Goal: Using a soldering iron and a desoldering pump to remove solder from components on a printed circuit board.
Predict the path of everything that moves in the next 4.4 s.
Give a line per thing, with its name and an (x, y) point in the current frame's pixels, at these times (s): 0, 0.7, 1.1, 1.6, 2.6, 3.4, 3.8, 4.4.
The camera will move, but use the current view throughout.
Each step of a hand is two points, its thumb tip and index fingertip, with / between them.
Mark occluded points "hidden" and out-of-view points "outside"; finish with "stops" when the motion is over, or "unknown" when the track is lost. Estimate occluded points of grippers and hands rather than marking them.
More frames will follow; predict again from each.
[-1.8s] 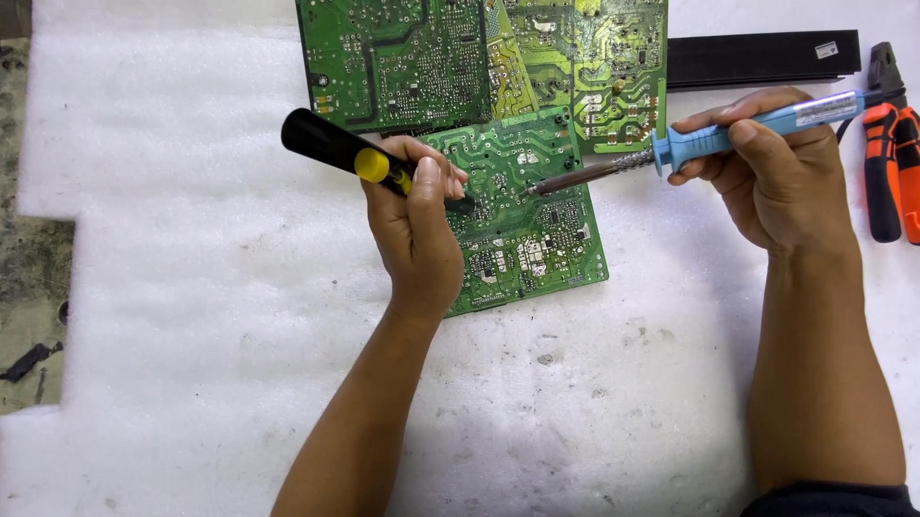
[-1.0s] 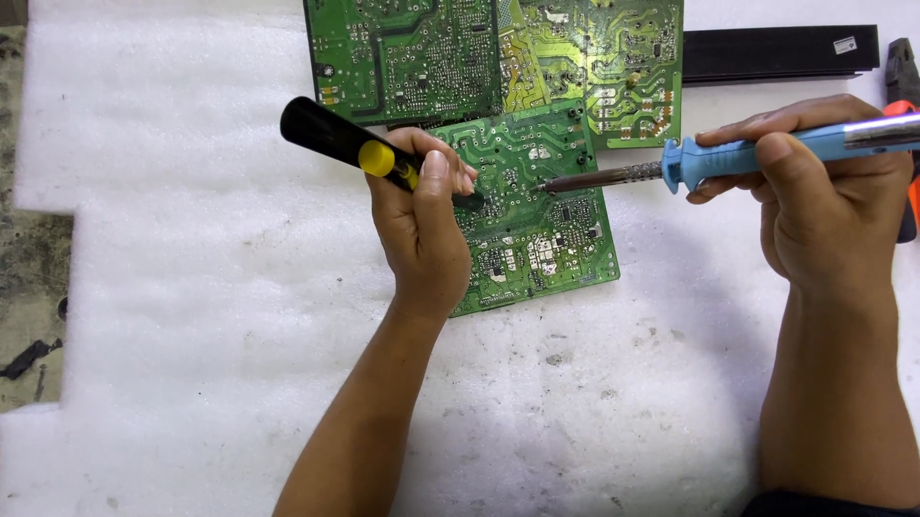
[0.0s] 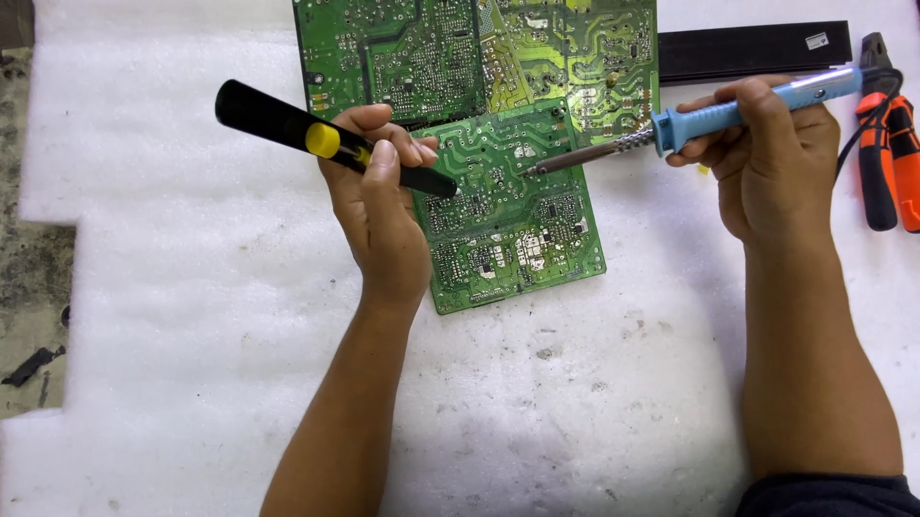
blue soldering iron: (690, 125) (664, 111) (660, 114) (614, 130) (691, 113) (690, 119) (691, 118) (645, 116)
black and yellow desoldering pump: (342, 148) (359, 127) (268, 143) (245, 150) (294, 129) (311, 126) (319, 126) (264, 136)
left hand: (383, 149)/(384, 121) (406, 130)/(379, 65) (136, 198)/(332, 167) (145, 136)/(309, 170) (329, 133)/(331, 105) (368, 126)/(348, 95) (359, 125)/(359, 102) (300, 124)/(299, 101)
right hand: (746, 80)/(728, 102) (734, 78)/(696, 91) (731, 77)/(692, 92) (683, 103)/(646, 111) (750, 83)/(725, 89) (770, 69)/(730, 87) (763, 70)/(727, 88) (718, 88)/(676, 101)

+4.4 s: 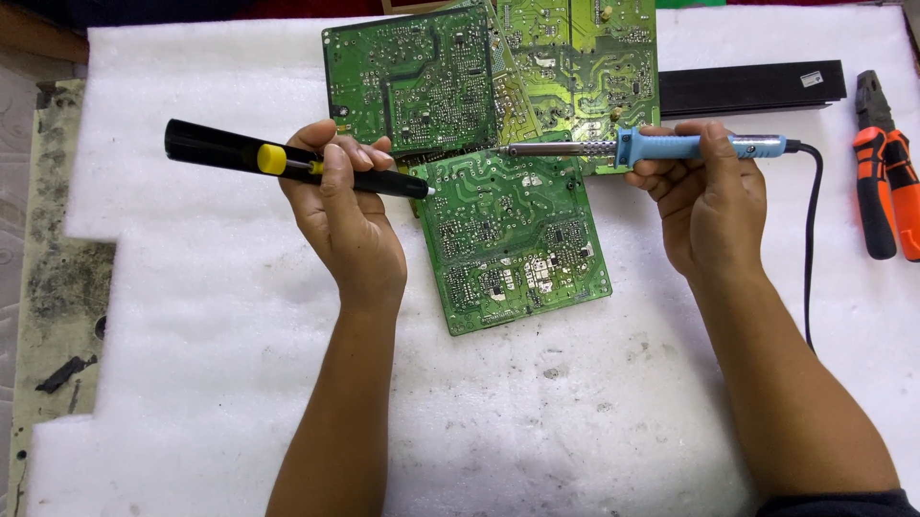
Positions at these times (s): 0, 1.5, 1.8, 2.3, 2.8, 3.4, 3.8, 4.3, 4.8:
black and yellow desoldering pump: (299, 164) (410, 170) (410, 168) (409, 171) (412, 171) (413, 169) (413, 172) (411, 172) (324, 156)
left hand: (331, 154)/(331, 133) (431, 207)/(412, 211) (431, 207)/(412, 213) (432, 208)/(412, 212) (423, 208)/(413, 203) (423, 206)/(414, 202) (431, 208)/(414, 208) (434, 208)/(413, 192) (357, 158)/(365, 138)
right hand: (715, 123)/(676, 134) (726, 121)/(690, 133) (725, 122)/(686, 134) (733, 115)/(696, 125) (706, 131)/(669, 131) (704, 133)/(667, 132) (704, 130)/(668, 134) (705, 129)/(671, 135) (727, 122)/(677, 138)

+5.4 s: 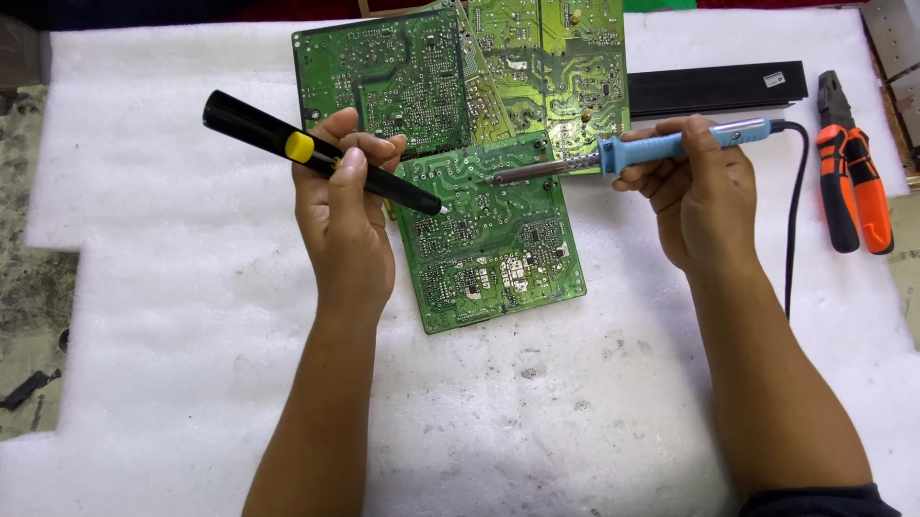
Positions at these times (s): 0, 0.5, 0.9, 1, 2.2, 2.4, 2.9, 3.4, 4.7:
blue soldering iron: (630, 152) (601, 161) (603, 159) (601, 161) (574, 180) (611, 162) (617, 157) (657, 141) (665, 145)
black and yellow desoldering pump: (325, 159) (264, 172) (263, 171) (259, 173) (215, 181) (240, 183) (300, 180) (320, 179) (340, 177)
left hand: (352, 157)/(350, 122) (273, 161)/(266, 128) (286, 160)/(270, 130) (284, 159)/(268, 130) (252, 162)/(225, 136) (275, 161)/(248, 135) (327, 166)/(313, 142) (356, 169)/(348, 142) (382, 170)/(376, 142)
right hand: (695, 120)/(650, 136) (666, 135)/(632, 141) (667, 133)/(636, 140) (666, 133)/(634, 140) (639, 155)/(609, 158) (678, 135)/(641, 141) (686, 125)/(650, 134) (736, 108)/(695, 118) (733, 105)/(696, 120)

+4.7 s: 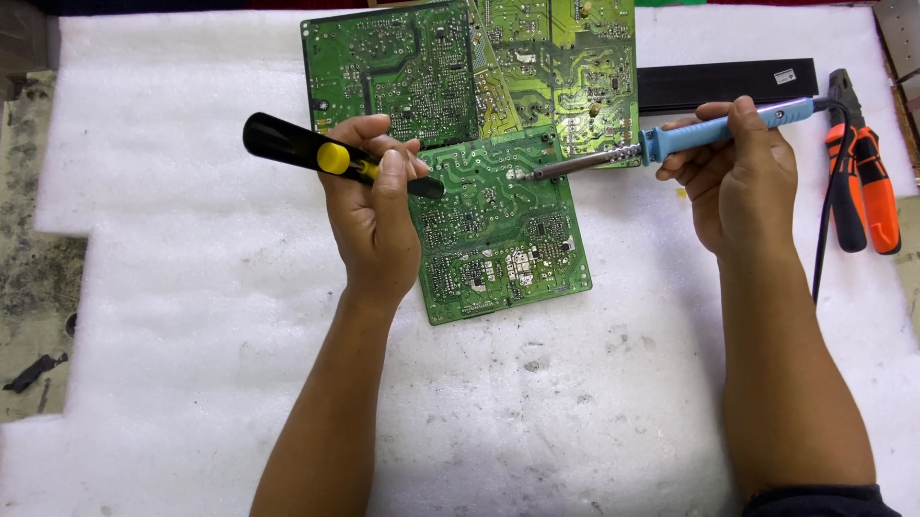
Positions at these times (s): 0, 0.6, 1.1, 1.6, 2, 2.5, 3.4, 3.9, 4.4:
blue soldering iron: (673, 139) (662, 147) (645, 153) (643, 152) (620, 158) (627, 150) (646, 156) (649, 161) (683, 147)
right hand: (743, 99)/(704, 114) (731, 104)/(691, 121) (715, 110)/(678, 126) (714, 109)/(675, 124) (686, 120)/(648, 133) (697, 119)/(657, 130) (712, 111)/(673, 127) (713, 113)/(677, 131) (752, 100)/(714, 118)

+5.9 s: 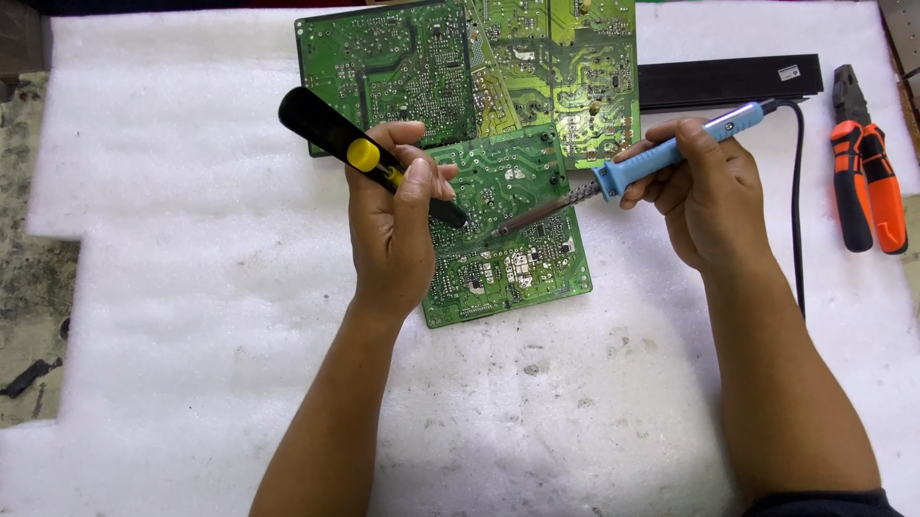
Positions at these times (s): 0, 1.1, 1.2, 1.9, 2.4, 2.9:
blue soldering iron: (627, 171) (677, 154) (677, 154) (670, 154) (654, 140) (630, 154)
black and yellow desoldering pump: (375, 162) (414, 175) (423, 177) (430, 181) (340, 168) (354, 169)
left hand: (419, 162)/(420, 133) (459, 180)/(462, 149) (468, 185)/(471, 153) (475, 188)/(477, 155) (385, 161)/(378, 131) (399, 163)/(393, 132)
right hand: (687, 119)/(649, 140) (747, 98)/(707, 119) (747, 100)/(707, 120) (732, 103)/(699, 120) (731, 103)/(685, 121) (699, 117)/(653, 133)

